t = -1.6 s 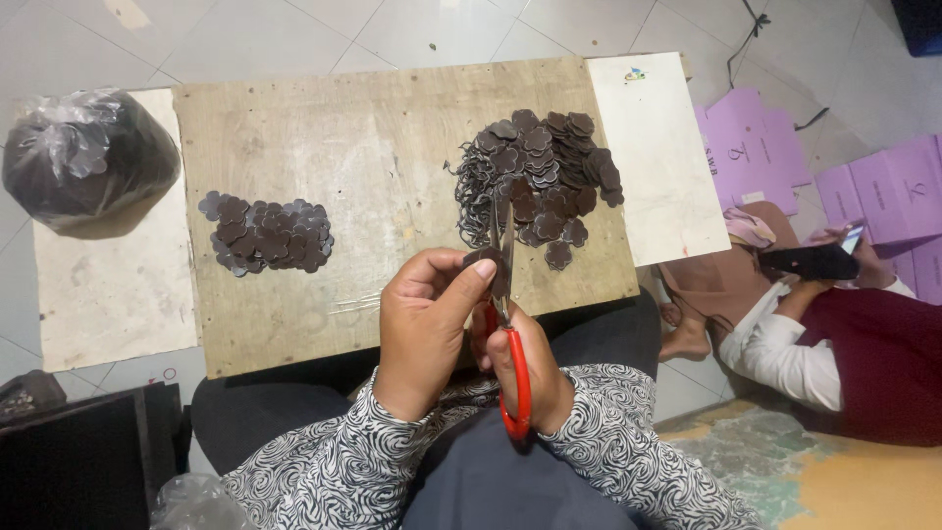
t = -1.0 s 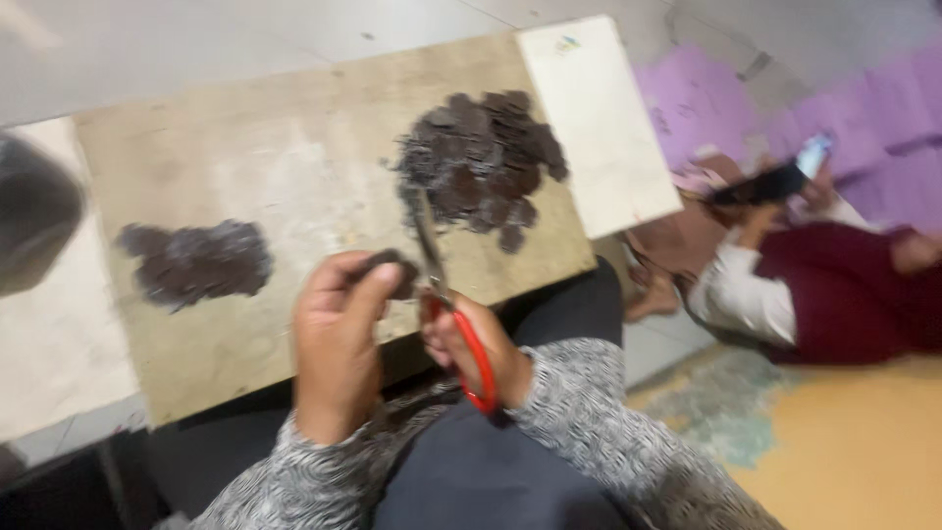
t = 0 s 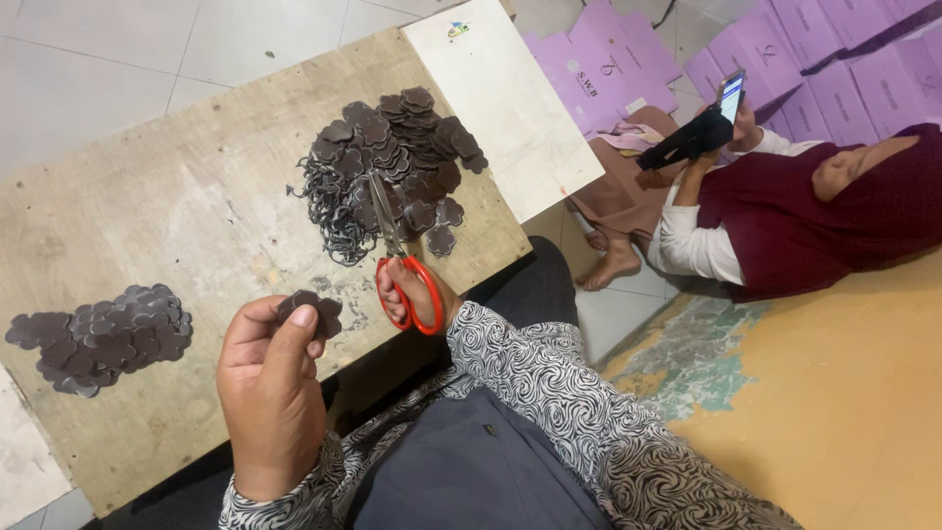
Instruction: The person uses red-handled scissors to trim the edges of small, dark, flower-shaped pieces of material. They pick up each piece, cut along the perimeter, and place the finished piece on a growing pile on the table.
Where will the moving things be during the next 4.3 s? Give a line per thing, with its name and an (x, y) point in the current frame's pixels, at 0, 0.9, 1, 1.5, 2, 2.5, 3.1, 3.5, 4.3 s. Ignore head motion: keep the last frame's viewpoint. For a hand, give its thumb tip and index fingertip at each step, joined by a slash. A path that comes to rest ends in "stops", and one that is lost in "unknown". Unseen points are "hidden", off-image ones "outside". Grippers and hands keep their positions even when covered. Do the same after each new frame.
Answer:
red-handled scissors: (400, 256) (401, 254) (402, 253) (413, 259) (380, 319) (368, 334) stops
left hand: (303, 312)/(297, 302) (303, 313)/(298, 303) (302, 313)/(300, 304) (314, 302)/(320, 286) (305, 307)/(310, 299) (311, 306)/(318, 305) (317, 305)/(324, 303) (318, 308)/(325, 304) (322, 311)/(304, 291)
right hand: (390, 265)/(384, 293) (408, 269)/(400, 297) (401, 264)/(393, 293) (402, 265)/(392, 292) (381, 367)/(371, 352) (384, 375)/(368, 355) (389, 371)/(382, 364) (388, 368)/(394, 366) (388, 370)/(396, 364)

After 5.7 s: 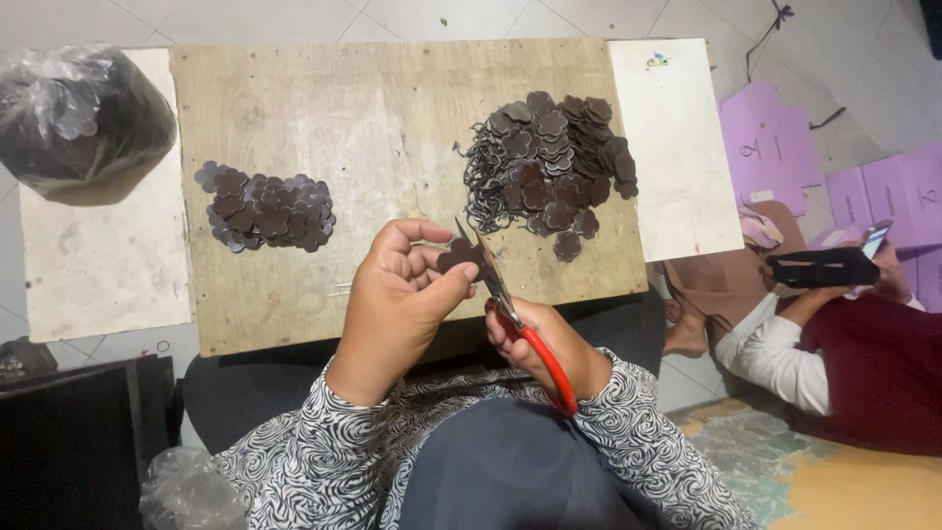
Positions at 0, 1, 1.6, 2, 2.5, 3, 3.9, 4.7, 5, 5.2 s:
dark brown flower-shaped piece: (462, 259) (466, 262) (470, 274) (479, 280) (479, 277) (485, 269) (475, 264) (453, 253) (446, 248) (443, 246)
left hand: (469, 270)/(449, 237) (467, 270)/(443, 239) (474, 281)/(469, 271) (481, 283)/(479, 282) (480, 278)/(479, 279) (487, 274)/(483, 275) (465, 264)/(468, 261) (464, 262)/(457, 245) (460, 255)/(455, 243) (451, 254)/(448, 246)
right hand: (518, 349)/(501, 344) (519, 357)/(497, 344) (524, 360)/(489, 350) (528, 362)/(473, 338) (530, 353)/(473, 332) (508, 343)/(489, 336) (514, 335)/(496, 342) (506, 333)/(497, 345) stops

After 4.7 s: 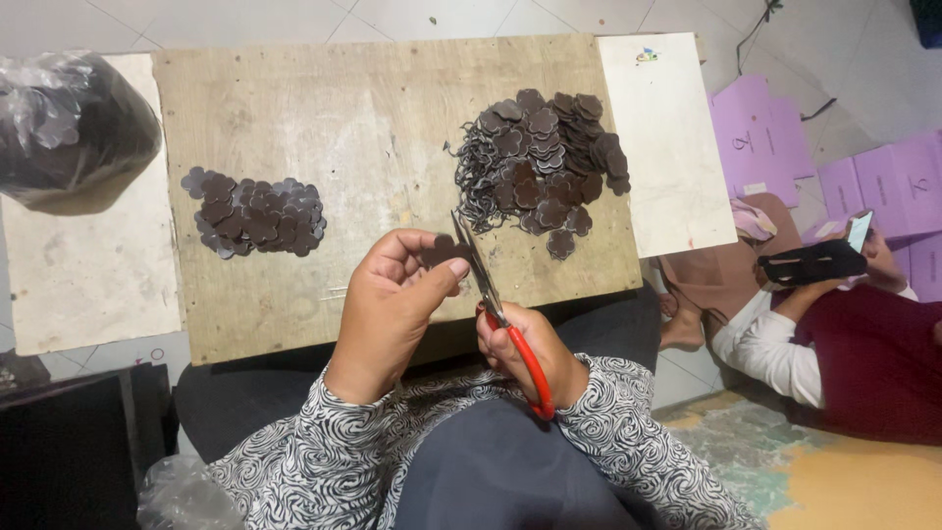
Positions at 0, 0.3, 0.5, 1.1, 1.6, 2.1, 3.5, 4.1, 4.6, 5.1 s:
left hand: (456, 264)/(448, 247) (452, 257)/(446, 245) (442, 256)/(439, 248) (452, 264)/(452, 256) (454, 262)/(453, 255) (456, 260)/(453, 252) (448, 271)/(445, 260) (448, 272)/(450, 271) stops
right hand: (499, 335)/(492, 346) (496, 332)/(494, 348) (499, 327)/(490, 344) (497, 342)/(476, 348) (494, 339)/(476, 346) (491, 333)/(482, 348) (503, 329)/(472, 337) (501, 350)/(469, 347) (492, 343)/(470, 340) (491, 336)/(475, 347)

